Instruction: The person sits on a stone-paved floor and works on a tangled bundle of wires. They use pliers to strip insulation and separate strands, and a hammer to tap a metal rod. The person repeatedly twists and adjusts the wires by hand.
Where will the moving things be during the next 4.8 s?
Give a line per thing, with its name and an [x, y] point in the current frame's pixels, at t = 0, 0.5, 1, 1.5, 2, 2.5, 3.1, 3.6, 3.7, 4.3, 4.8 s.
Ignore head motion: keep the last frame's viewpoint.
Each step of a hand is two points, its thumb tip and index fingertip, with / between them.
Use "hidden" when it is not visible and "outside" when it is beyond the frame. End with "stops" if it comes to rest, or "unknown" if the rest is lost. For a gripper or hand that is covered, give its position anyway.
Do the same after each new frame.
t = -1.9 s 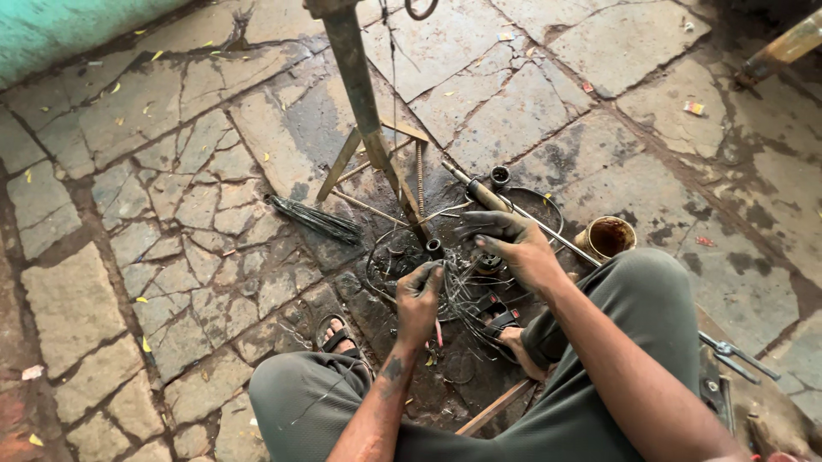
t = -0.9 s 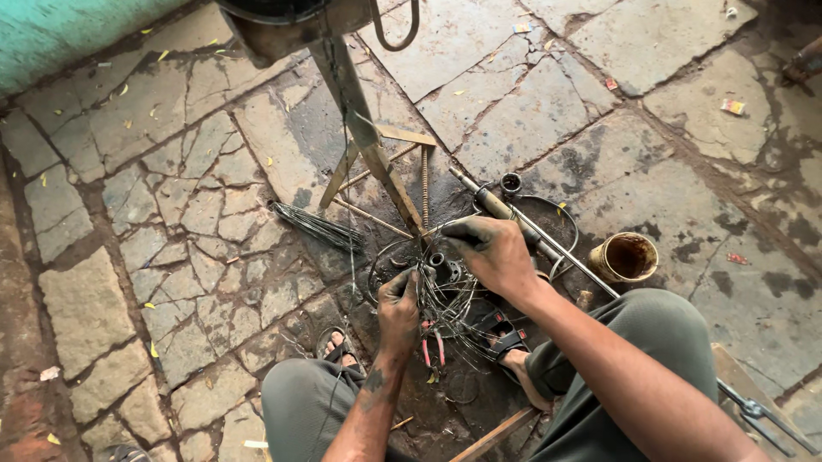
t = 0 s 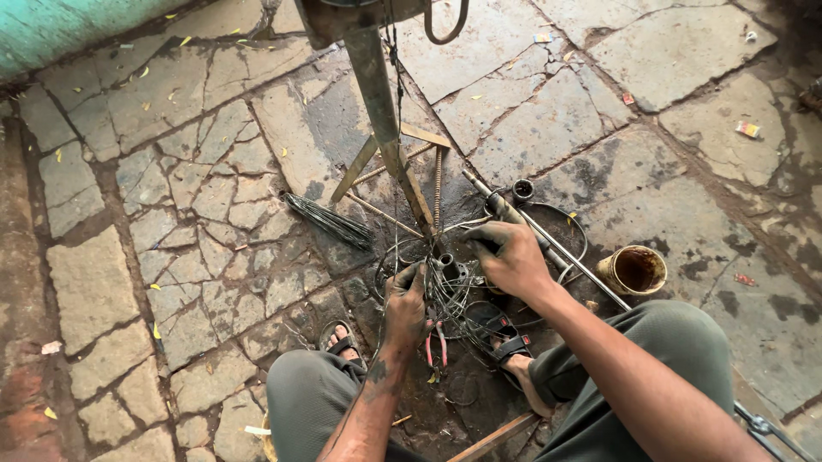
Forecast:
left hand: [422, 267]/[430, 267] [436, 274]/[445, 276] [427, 270]/[440, 272] [423, 268]/[436, 272] [419, 268]/[429, 267] [416, 269]/[429, 266] [414, 268]/[426, 268] [428, 268]/[441, 271] [429, 268]/[442, 272] [418, 265]/[426, 267] [422, 273]/[436, 281]
right hand: [473, 243]/[461, 234] [467, 230]/[461, 222] [475, 239]/[456, 228] [465, 235]/[456, 226] [458, 251]/[440, 239] [455, 249]/[448, 239] [457, 256]/[440, 245] [458, 255]/[454, 249] [462, 260]/[456, 252] [467, 254]/[462, 246] [480, 255]/[451, 241]

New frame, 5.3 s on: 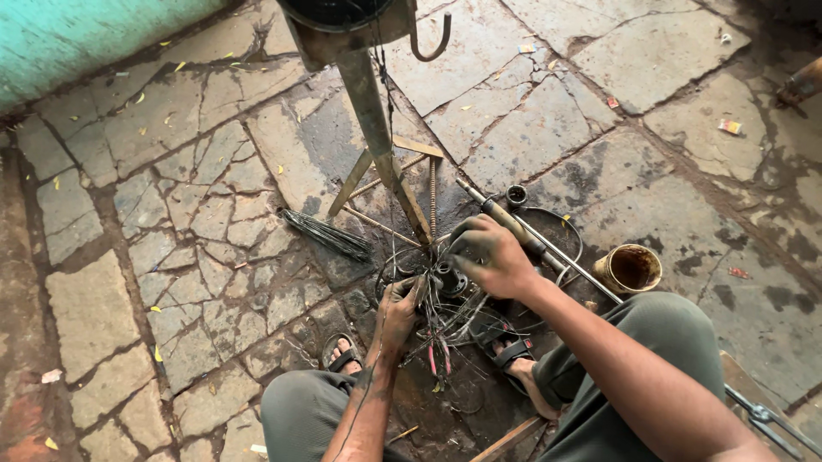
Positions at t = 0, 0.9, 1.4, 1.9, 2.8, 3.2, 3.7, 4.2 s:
left hand: [425, 278]/[437, 284] [413, 278]/[419, 285] [418, 273]/[421, 300] [417, 275]/[429, 288] [404, 294]/[411, 269] [414, 288]/[415, 278] [425, 295]/[432, 281] [429, 285]/[437, 292]
right hand: [452, 261]/[451, 255] [442, 265]/[439, 252] [442, 275]/[441, 274] [450, 266]/[447, 262] [446, 270]/[432, 250] [445, 258]/[448, 275] [443, 269]/[438, 259] [449, 263]/[442, 254]

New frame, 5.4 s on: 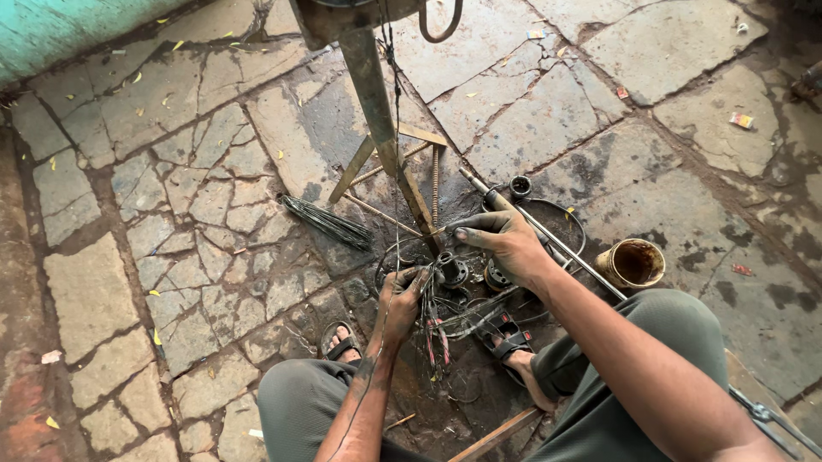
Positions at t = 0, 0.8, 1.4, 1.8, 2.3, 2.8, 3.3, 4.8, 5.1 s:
tangled bundle of metal wires: [434, 285] [437, 281] [439, 282] [436, 274] [436, 279] [439, 275] [430, 275] [430, 273] [434, 268]
right hand: [463, 234]/[456, 224] [454, 243]/[453, 237] [454, 239]/[457, 231] [453, 271]/[444, 259] [459, 254]/[451, 247] [463, 241]/[461, 231] [463, 260]/[452, 246] [452, 246]/[453, 242] [448, 269]/[451, 268]

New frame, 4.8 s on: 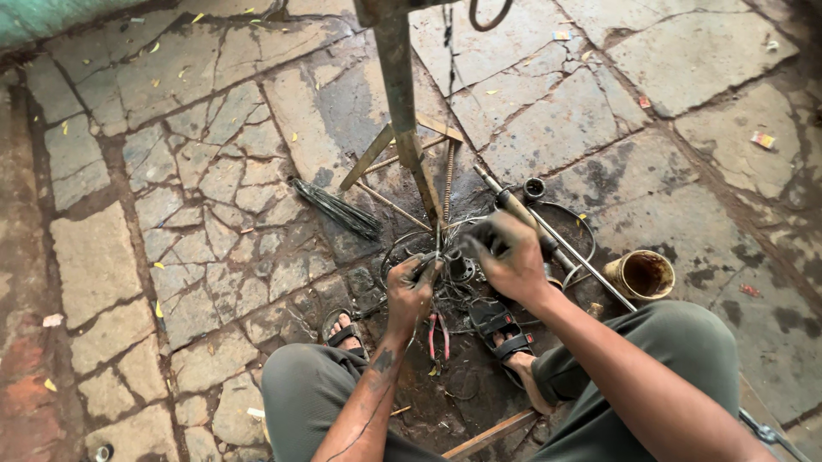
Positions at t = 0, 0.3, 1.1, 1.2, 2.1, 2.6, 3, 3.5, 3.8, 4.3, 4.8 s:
left hand: [439, 264]/[442, 272] [444, 264]/[447, 265] [432, 265]/[428, 265] [438, 266]/[432, 263] [434, 263]/[430, 253] [447, 264]/[452, 267] [428, 266]/[429, 259] [412, 271]/[421, 249] [420, 268]/[422, 249] [430, 267]/[433, 258] [438, 262]/[447, 262]
right hand: [468, 242]/[469, 238] [461, 264]/[463, 264] [459, 261]/[456, 260] [457, 279]/[458, 281] [450, 289]/[446, 284] [485, 226]/[483, 236] [478, 231]/[472, 248] [450, 289]/[445, 282] [452, 291]/[451, 279] [475, 245]/[472, 248] [481, 226]/[482, 224]

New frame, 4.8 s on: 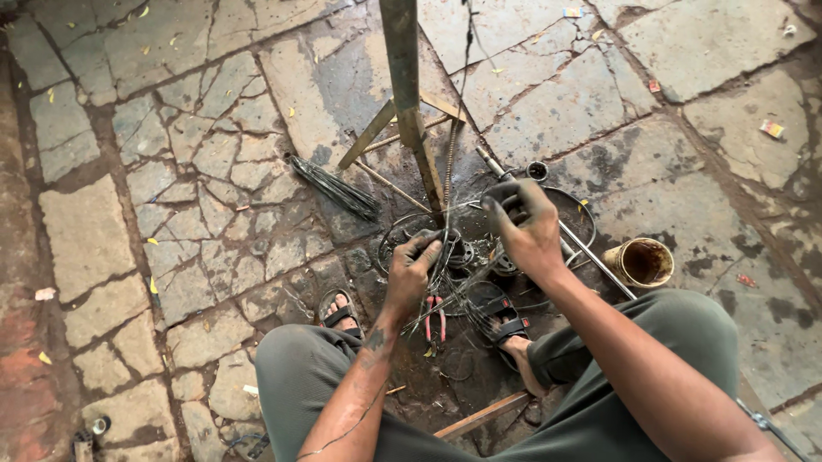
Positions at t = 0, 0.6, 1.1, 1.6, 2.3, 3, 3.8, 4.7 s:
left hand: [438, 244]/[447, 244] [427, 241]/[439, 241] [442, 246]/[449, 248] [425, 237]/[437, 233] [426, 246]/[431, 238] [439, 241]/[447, 242] [432, 244]/[436, 247] [437, 242]/[441, 247]
right hand: [484, 208]/[485, 206] [471, 251]/[469, 248] [479, 217]/[481, 210] [453, 280]/[455, 273] [452, 259]/[452, 255] [466, 252]/[470, 255] [476, 252]/[470, 249] [492, 226]/[487, 224]

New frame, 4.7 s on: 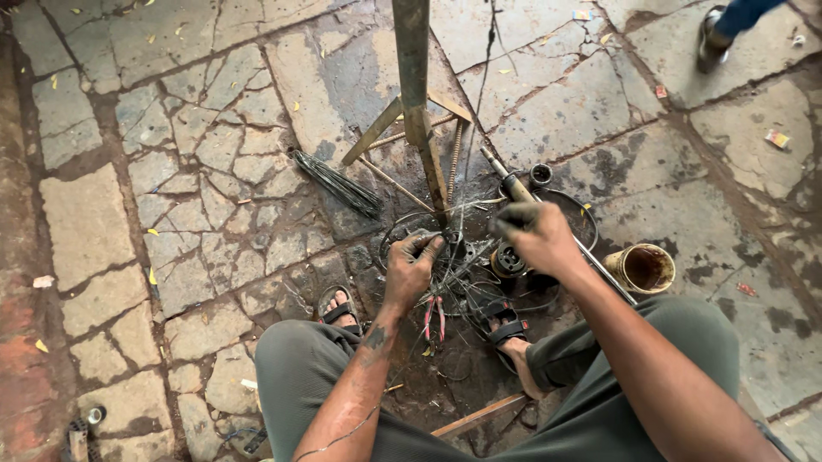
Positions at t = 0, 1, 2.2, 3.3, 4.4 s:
right hand: [496, 226]/[491, 225] [468, 264]/[468, 265] [467, 263]/[464, 245] [490, 213]/[489, 205] [480, 242]/[477, 235]

